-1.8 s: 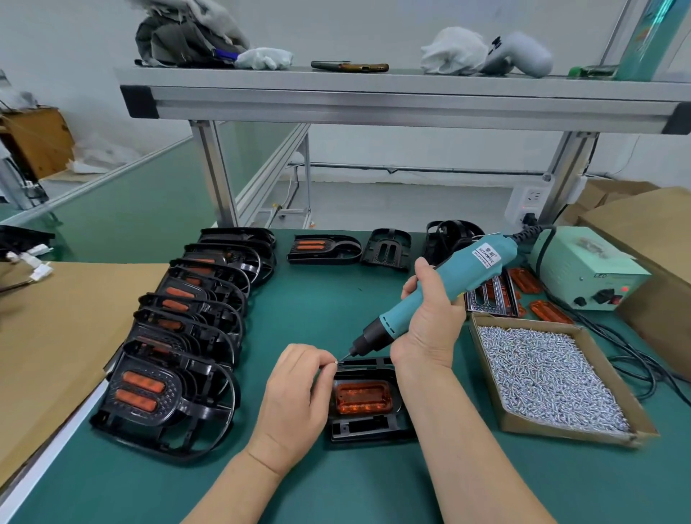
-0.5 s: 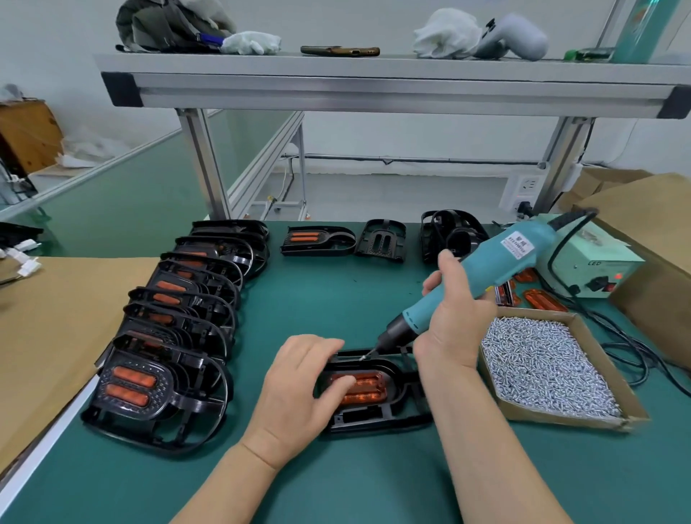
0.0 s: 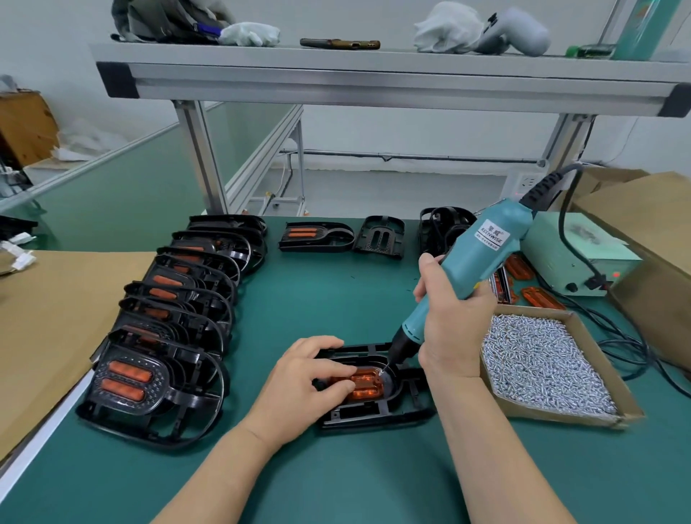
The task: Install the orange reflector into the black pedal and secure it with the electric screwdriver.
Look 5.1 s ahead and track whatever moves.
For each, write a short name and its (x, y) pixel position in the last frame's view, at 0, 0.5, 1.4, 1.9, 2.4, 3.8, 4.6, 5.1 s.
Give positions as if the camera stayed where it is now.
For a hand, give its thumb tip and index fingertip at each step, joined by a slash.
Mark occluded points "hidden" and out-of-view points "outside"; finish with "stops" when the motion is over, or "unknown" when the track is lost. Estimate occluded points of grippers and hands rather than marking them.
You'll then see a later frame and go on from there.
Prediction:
teal electric screwdriver: (464, 270) (449, 274) (439, 270) (439, 272) (437, 271) (525, 295) (528, 308) (528, 308)
right hand: (425, 256)/(432, 270) (412, 258)/(421, 272) (402, 258)/(411, 273) (402, 262)/(410, 277) (395, 266)/(403, 280) (530, 272)/(526, 283) (522, 315)/(540, 317) (494, 352)/(501, 362)

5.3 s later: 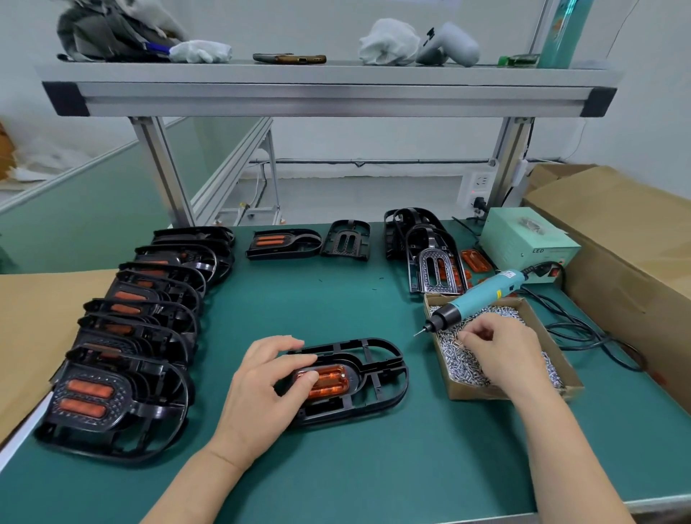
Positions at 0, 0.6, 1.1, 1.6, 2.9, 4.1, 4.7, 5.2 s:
teal electric screwdriver: (476, 299) (476, 299) (476, 299) (478, 297) (432, 266) (335, 269) (329, 272) (331, 275)
small silver screw: hidden (356, 341) (340, 357) (323, 356) (326, 354) hidden hidden hidden
left hand: (313, 372)/(315, 360) (355, 356)/(354, 345) (332, 363)/(336, 366) (320, 361)/(325, 358) (323, 360)/(325, 359) (327, 427)/(270, 324) stops
right hand: (460, 331)/(462, 338) (358, 338)/(369, 331) (444, 291)/(450, 295) (475, 277)/(483, 294) (402, 236)/(414, 243) (303, 264)/(311, 273) (297, 273)/(306, 277) (301, 276)/(311, 287)

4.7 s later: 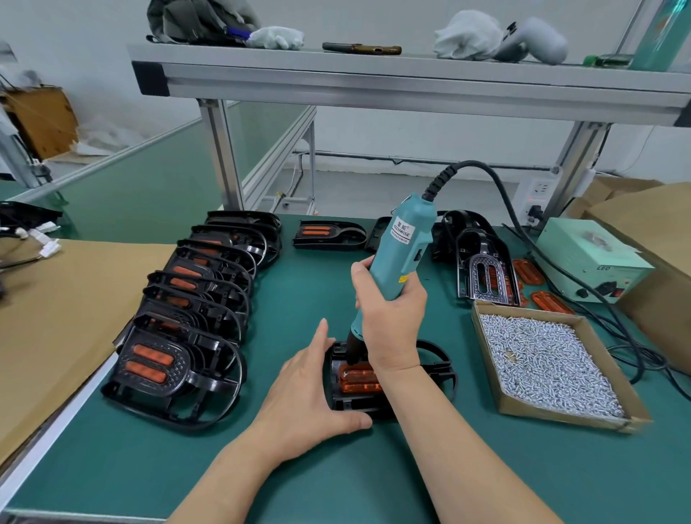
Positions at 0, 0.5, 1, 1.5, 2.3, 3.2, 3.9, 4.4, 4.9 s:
teal electric screwdriver: (391, 268) (392, 271) (410, 275) (530, 293) (529, 308) stops
black pedal with orange reflector: (382, 380) (383, 380) (389, 384) (391, 380) (360, 359) (344, 241) (326, 235) stops
black pedal frame: (378, 232) (378, 232) (378, 232) (378, 232) (378, 232) (378, 232) (378, 232) (387, 233) (379, 279)
left hand: (372, 420)/(320, 313) (373, 420)/(321, 311) (372, 422)/(326, 316) (373, 421)/(323, 314) (350, 391)/(315, 319) (345, 339)/(318, 303) (336, 341)/(319, 307) stops
right hand: (357, 265)/(366, 271) (360, 269)/(369, 281) (376, 265)/(384, 279) (545, 272)/(531, 279) (482, 326)/(474, 277) (380, 221)/(383, 224) (383, 229)/(373, 231) (396, 255)/(395, 243) (391, 316)/(379, 296)

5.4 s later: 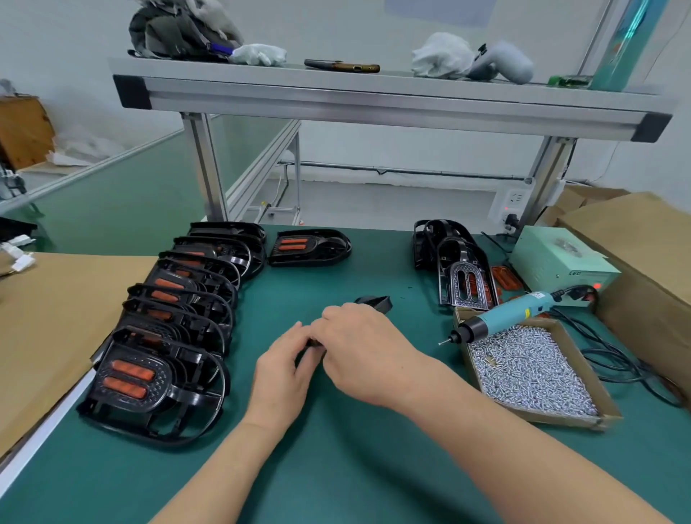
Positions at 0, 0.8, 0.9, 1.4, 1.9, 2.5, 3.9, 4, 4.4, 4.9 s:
black pedal frame: (356, 316) (347, 354) (352, 359) (356, 381) (361, 381) (361, 381) (352, 386) stops
orange reflector: (505, 278) (505, 278) (505, 278) (505, 278) (505, 278) hidden (353, 327) (351, 330) (347, 339) (348, 341)
left hand: (313, 347)/(328, 342) (294, 342)/(303, 343) (300, 346)/(302, 342) (312, 356)/(326, 341) (315, 357)/(333, 342) (314, 360)/(334, 344) (336, 355)/(323, 305) (337, 356)/(323, 306) (337, 354)/(329, 318) (336, 356)/(332, 321)
right hand: (325, 338)/(315, 335) (366, 319)/(344, 317) (370, 321)/(347, 323) (371, 327)/(355, 324) (504, 259)/(502, 255) (508, 275)/(505, 269) (359, 346)/(364, 296) (358, 350)/(363, 299) (356, 357)/(361, 297) (347, 352)/(338, 303)

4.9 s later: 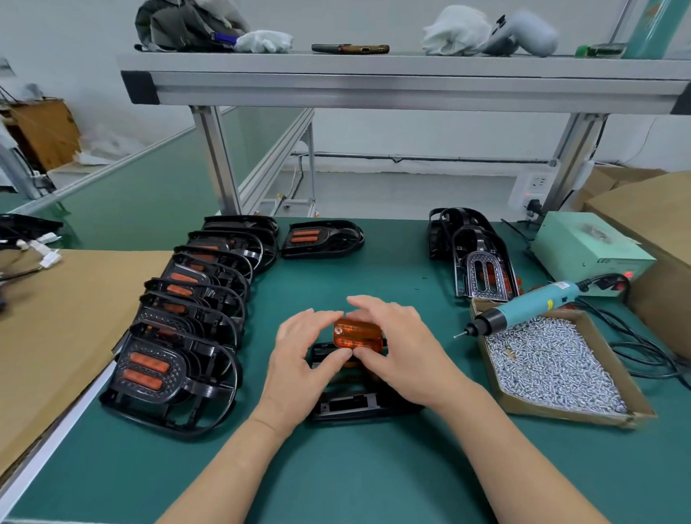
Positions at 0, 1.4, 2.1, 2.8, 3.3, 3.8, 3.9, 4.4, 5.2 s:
orange reflector: (358, 335) (343, 373) (340, 372) (332, 376) (339, 369) (338, 376) stops
left hand: (347, 349)/(343, 315) (308, 353)/(331, 352) (302, 359)/(326, 357) (300, 357)/(328, 359) (297, 359)/(329, 357) (316, 357)/(336, 357) (323, 358)/(337, 357) (327, 360)/(341, 353) (299, 360)/(330, 344)
right hand: (358, 345)/(348, 296) (355, 351)/(364, 352) (342, 365)/(342, 365) (331, 371)/(333, 370) (341, 355)/(344, 351) (341, 368)/(341, 369) (337, 367)/(340, 369) (336, 367)/(338, 366) (338, 373)/(337, 360)

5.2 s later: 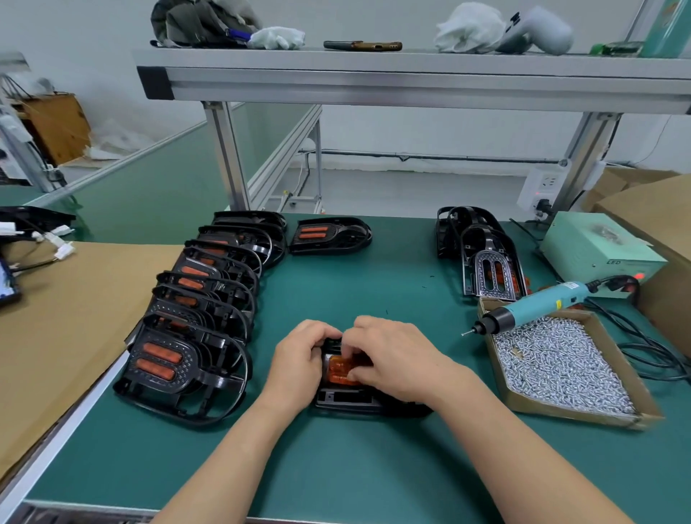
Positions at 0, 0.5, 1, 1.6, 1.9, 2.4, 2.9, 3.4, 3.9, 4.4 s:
black pedal frame: (370, 378) (372, 377) (372, 376) (377, 374) (376, 374) (376, 374) (380, 357) (381, 354) (376, 368) (385, 382)
orange reflector: (347, 370) (346, 365) (345, 369) (359, 372) (359, 373) (357, 371) (368, 352) (371, 354) (354, 367) (361, 379)
left hand: (307, 354)/(338, 339) (308, 357)/(339, 339) (308, 355)/(338, 337) (344, 355)/(355, 332) (344, 356)/(350, 336) (337, 361)/(336, 331) (351, 348)/(349, 305) (360, 350)/(360, 302) (340, 360)/(323, 332) (348, 370)/(329, 349)
right hand: (346, 367)/(345, 355) (347, 357)/(345, 347) (344, 362)/(340, 353) (421, 354)/(397, 345) (404, 371)/(379, 368) (411, 371)/(390, 356) (405, 360)/(406, 323) (401, 351)/(414, 316) (509, 327)/(504, 326) (522, 352)/(520, 359)

